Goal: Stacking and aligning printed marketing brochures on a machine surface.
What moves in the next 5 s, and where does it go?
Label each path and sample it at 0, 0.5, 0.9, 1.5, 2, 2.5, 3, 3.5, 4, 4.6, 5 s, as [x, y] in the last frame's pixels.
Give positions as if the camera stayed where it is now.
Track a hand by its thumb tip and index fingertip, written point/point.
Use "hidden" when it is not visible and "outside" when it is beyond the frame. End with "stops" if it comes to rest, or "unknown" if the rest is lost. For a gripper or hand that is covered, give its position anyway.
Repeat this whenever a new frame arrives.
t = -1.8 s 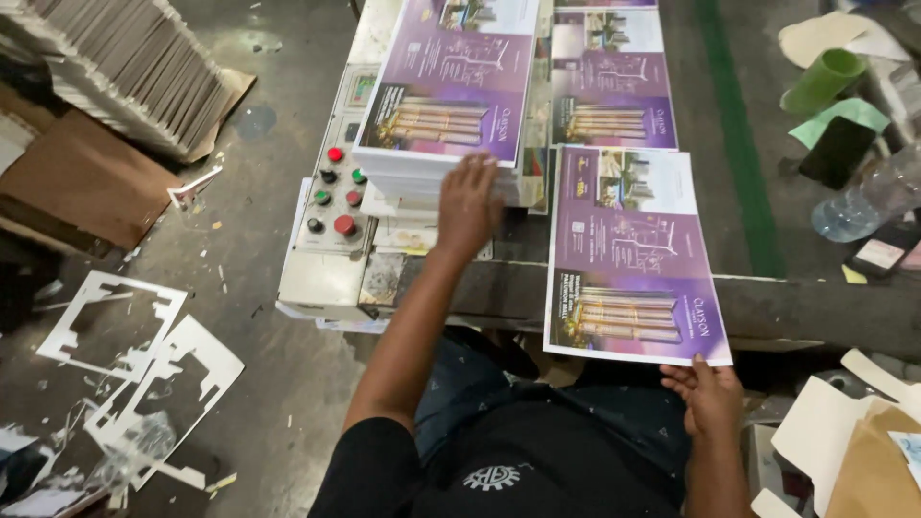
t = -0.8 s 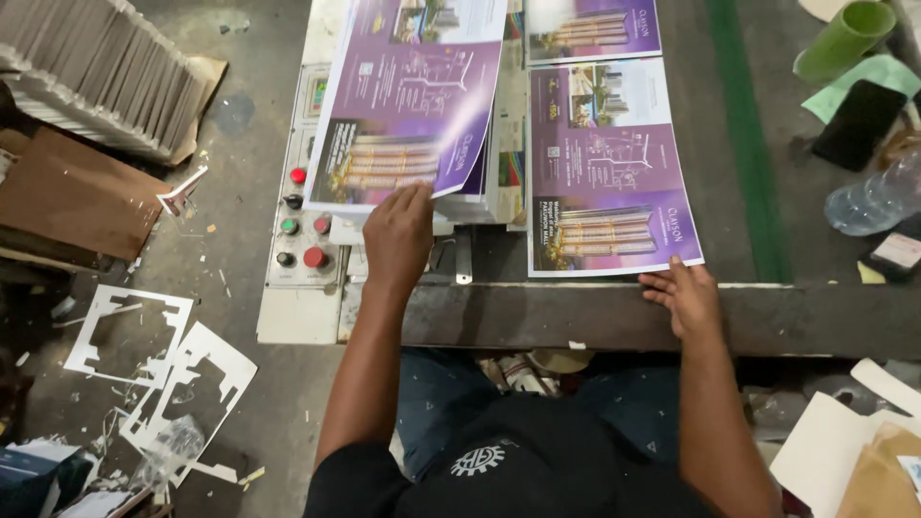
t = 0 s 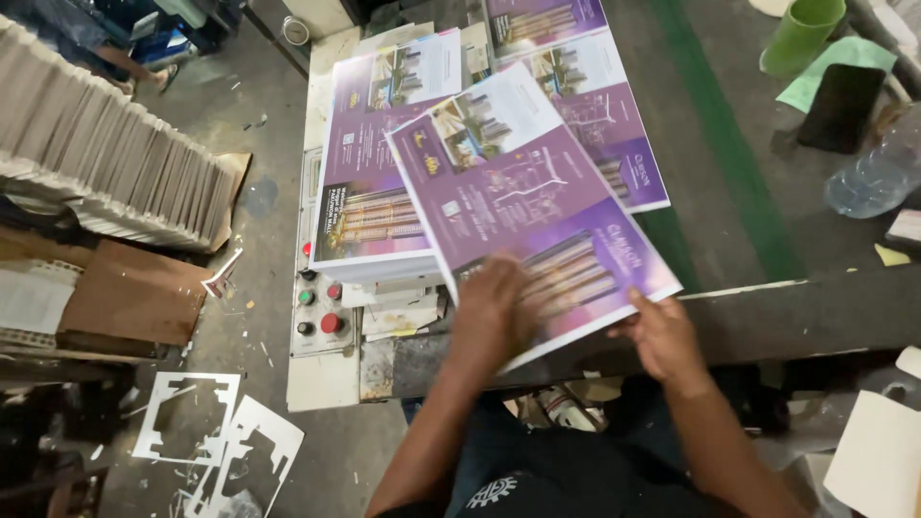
purple printed brochure sheet: [525, 204] [622, 230] [622, 233] [592, 188] [547, 67] stops
purple printed brochure sheet: [371, 151] [371, 151] [385, 145] [407, 174] [393, 154] [505, 179] [623, 213] [601, 232] [582, 181] [516, 74] [516, 74]
purple printed brochure sheet: hidden hidden hidden hidden [452, 204] [452, 204] [414, 173] [415, 172] [407, 178] [496, 202] [586, 229]
left hand: [536, 301]/[530, 276] [453, 269]/[415, 235] [417, 238]/[414, 225] [454, 266]/[446, 264] [410, 238]/[409, 235] [568, 314]/[558, 284] [449, 297]/[437, 259] [447, 277]/[444, 258] [437, 276]/[435, 258] [570, 321]/[557, 286] [453, 252]/[427, 223]
right hand: [632, 292]/[622, 284] [709, 313]/[701, 307] [710, 330]/[703, 325] [662, 266]/[655, 263] [646, 299]/[641, 283] [597, 297]/[583, 288] [712, 324]/[701, 324] [698, 338]/[686, 334] [682, 281]/[675, 273] [599, 298]/[588, 292] [701, 312]/[693, 304]

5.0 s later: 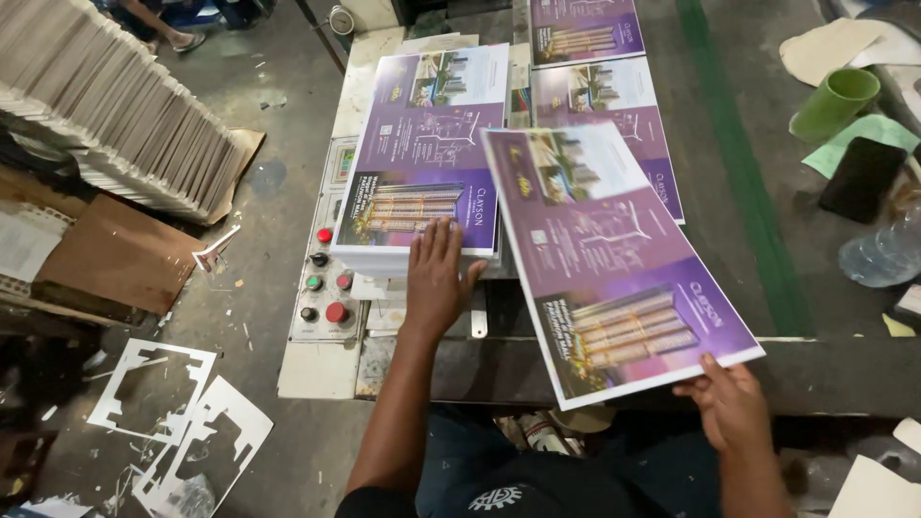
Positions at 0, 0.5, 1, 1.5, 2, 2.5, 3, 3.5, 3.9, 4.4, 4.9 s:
purple printed brochure sheet: [612, 259] [649, 285] [643, 247] [629, 201] [584, 97] stops
purple printed brochure sheet: [427, 148] [425, 151] [494, 159] [481, 170] [476, 211] [586, 245] [621, 278] [628, 227] [589, 104] stops
purple printed brochure sheet: hidden hidden hidden hidden [384, 145] [384, 145] [421, 147] [471, 165] [480, 172] [511, 208] [607, 251]
left hand: [480, 261]/[459, 229] [469, 249]/[460, 236] [492, 273]/[488, 262] [489, 279]/[486, 266] [598, 343]/[591, 313] [480, 258]/[455, 224] [467, 249]/[454, 243] [477, 267]/[476, 258] [485, 276]/[482, 263] [596, 336]/[592, 308] [488, 264]/[458, 227]
right hand: [708, 358]/[700, 348] [727, 387]/[720, 379] [696, 362]/[689, 355] [667, 303]/[663, 296] [614, 328]/[601, 317] [723, 354]/[716, 344] [734, 386]/[727, 376] [712, 336]/[707, 328] [699, 307]/[701, 298] [616, 326]/[602, 325] [723, 359]/[714, 349]

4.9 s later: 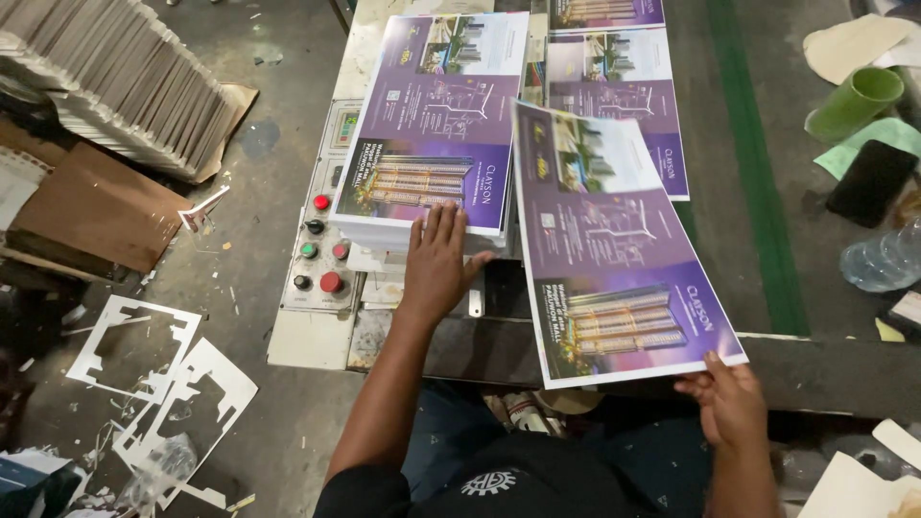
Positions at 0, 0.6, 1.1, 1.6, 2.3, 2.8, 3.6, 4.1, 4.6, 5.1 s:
purple printed brochure sheet: [616, 245] [642, 268] [635, 208] [606, 90] stops
purple printed brochure sheet: [435, 122] [458, 130] [457, 126] [495, 146] [613, 229] [645, 278] [611, 75] stops
purple printed brochure sheet: hidden hidden hidden hidden [433, 129] [447, 141] [437, 140] [508, 189] [623, 224] [640, 279]
purple printed brochure sheet: hidden hidden hidden hidden hidden hidden [492, 210] [492, 210] [415, 143] [429, 146]
left hand: [487, 250]/[459, 209] [471, 215]/[469, 203] [466, 219]/[456, 218] [541, 262]/[540, 251] [477, 253]/[462, 221] [464, 235]/[455, 228] [447, 226]/[444, 213] [597, 324]/[586, 296] [483, 260]/[461, 221] [473, 247]/[465, 241]
right hand: [710, 354]/[702, 344] [710, 379]/[704, 372] [690, 307]/[683, 303] [624, 320]/[619, 300] [717, 347]/[709, 338] [726, 395]/[718, 388] [708, 337]/[718, 324] [629, 299]/[611, 293] [731, 334]/[726, 323] [737, 390]/[733, 379]

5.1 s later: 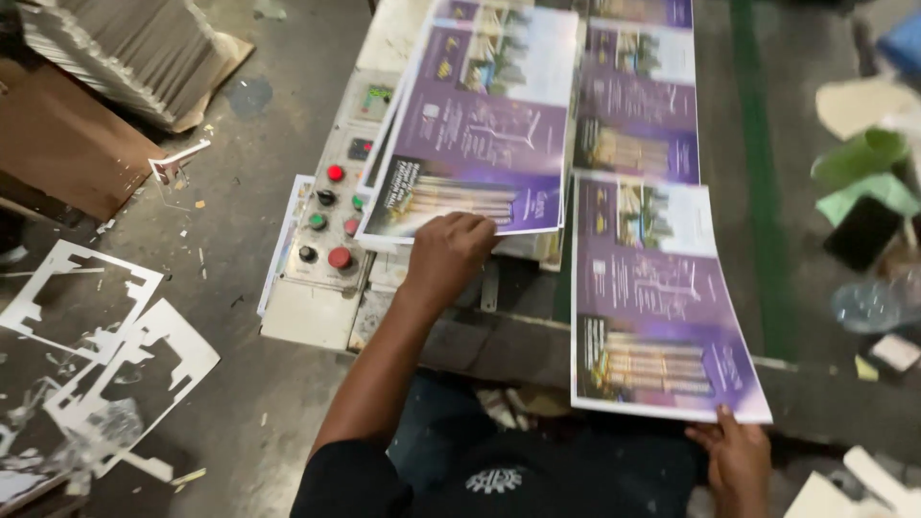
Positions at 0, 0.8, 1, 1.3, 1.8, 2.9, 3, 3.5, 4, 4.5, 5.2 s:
purple printed brochure sheet: [655, 292] [680, 218] [673, 195] [673, 164] [749, 99] [749, 99] [749, 99] [749, 99] [749, 99] hidden hidden
purple printed brochure sheet: [475, 127] [542, 126] [541, 125] [547, 118] [620, 143] [713, 245] [725, 235] [763, 82] stops
purple printed brochure sheet: hidden [550, 214] [550, 214] [550, 214] [550, 214] [495, 125] [499, 128] [504, 143] [583, 188] [654, 242] [677, 255]
purple printed brochure sheet: hidden hidden hidden hidden hidden hidden hidden hidden [526, 93] [526, 93] [563, 116]
left hand: [496, 240]/[488, 232] [483, 231]/[487, 214] [488, 228]/[491, 213] [492, 227]/[494, 210] [577, 277]/[574, 251] [500, 236]/[503, 222] [505, 238]/[506, 224] [513, 245]/[515, 228] [605, 326]/[599, 285] [504, 245]/[475, 190] [490, 211]/[489, 207]
right hand: [721, 407]/[718, 396] [695, 342]/[690, 333] [681, 318]/[695, 302] [650, 255]/[676, 233] [593, 280]/[580, 264] [687, 361]/[683, 353] [680, 345]/[676, 338] [670, 299]/[666, 291] [618, 311]/[605, 306] [704, 361]/[696, 352] [682, 368]/[675, 360]

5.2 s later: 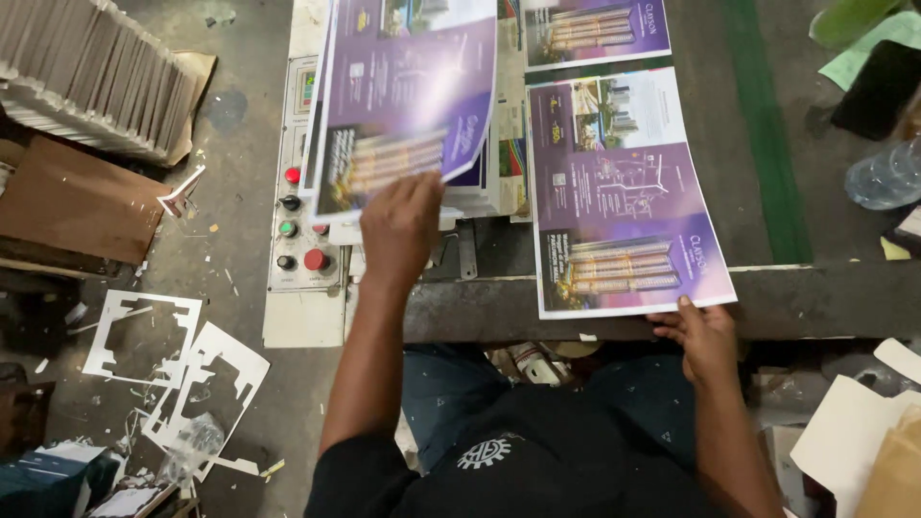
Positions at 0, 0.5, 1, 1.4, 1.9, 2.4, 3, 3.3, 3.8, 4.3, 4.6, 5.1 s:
purple printed brochure sheet: [623, 190] [576, 21] [576, 21] [576, 21] [576, 21] [576, 21] [576, 21] [576, 21] [576, 21] hidden hidden hidden
purple printed brochure sheet: [407, 83] [396, 99] [469, 158] [591, 183] [619, 219] [616, 180] [576, 20] stops
purple printed brochure sheet: hidden hidden [296, 86] [296, 86] [341, 78] [396, 118] [230, 238] [364, 208] [575, 210] [601, 219] [598, 195] [610, 27]
purple printed brochure sheet: hidden hidden hidden hidden hidden hidden [261, 94] [261, 94] [261, 94] [358, 82] [384, 108] [402, 119]
left hand: [439, 184]/[437, 181] [456, 211]/[452, 198] [572, 277]/[564, 242] [458, 206]/[424, 166] [430, 174]/[426, 165] [457, 215]/[453, 205] [556, 265]/[547, 247] [568, 277]/[564, 241] [460, 205]/[428, 164] [427, 166]/[426, 156] [447, 209]/[447, 199] [470, 228]/[465, 213]
right hand: [682, 297]/[676, 290] [675, 249]/[675, 236] [618, 256]/[601, 253] [708, 285]/[699, 275] [714, 313]/[707, 306] [695, 277]/[688, 273] [631, 277]/[626, 255] [633, 256]/[617, 249] [728, 292]/[719, 283] [716, 321]/[711, 313] [698, 297]/[691, 292] [666, 288]/[680, 270]

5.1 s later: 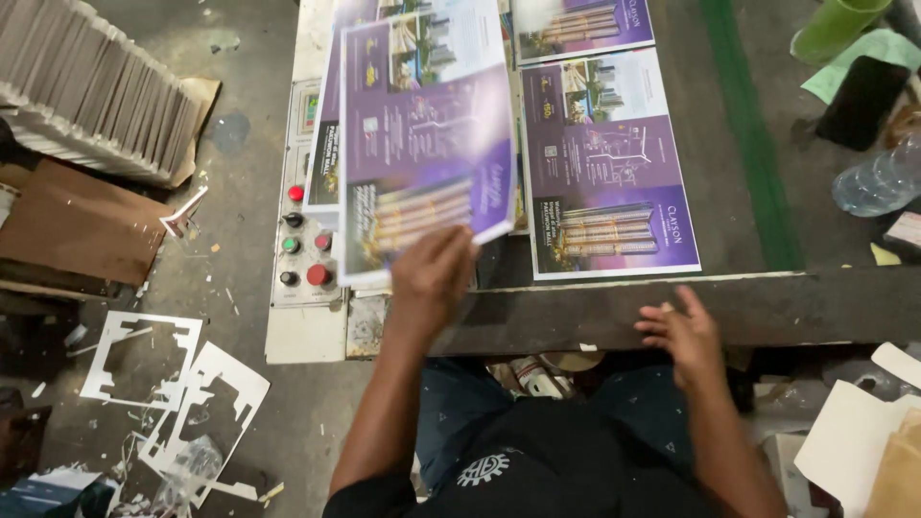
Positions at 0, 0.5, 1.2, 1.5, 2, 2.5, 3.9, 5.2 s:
purple printed brochure sheet: [424, 141] [505, 180] [636, 237] [637, 237] [621, 198] [620, 152] stops
purple printed brochure sheet: hidden [348, 88] [409, 96] [413, 101] [421, 132] [470, 156] [633, 248] [627, 123]
purple printed brochure sheet: hidden hidden hidden hidden hidden [351, 98] [424, 116] [527, 188]
left hand: [476, 246]/[471, 232] [542, 276]/[539, 252] [444, 212]/[436, 201] [432, 190]/[429, 183] [456, 228]/[451, 222] [548, 277]/[541, 265] [444, 207]/[442, 198] [536, 278]/[532, 254]
right hand: [667, 307]/[680, 288] [637, 281]/[624, 271] [718, 344]/[709, 338] [709, 350]/[700, 344] [683, 303]/[676, 298] [618, 308]/[611, 289] [708, 360]/[700, 352] [630, 290]/[618, 280]

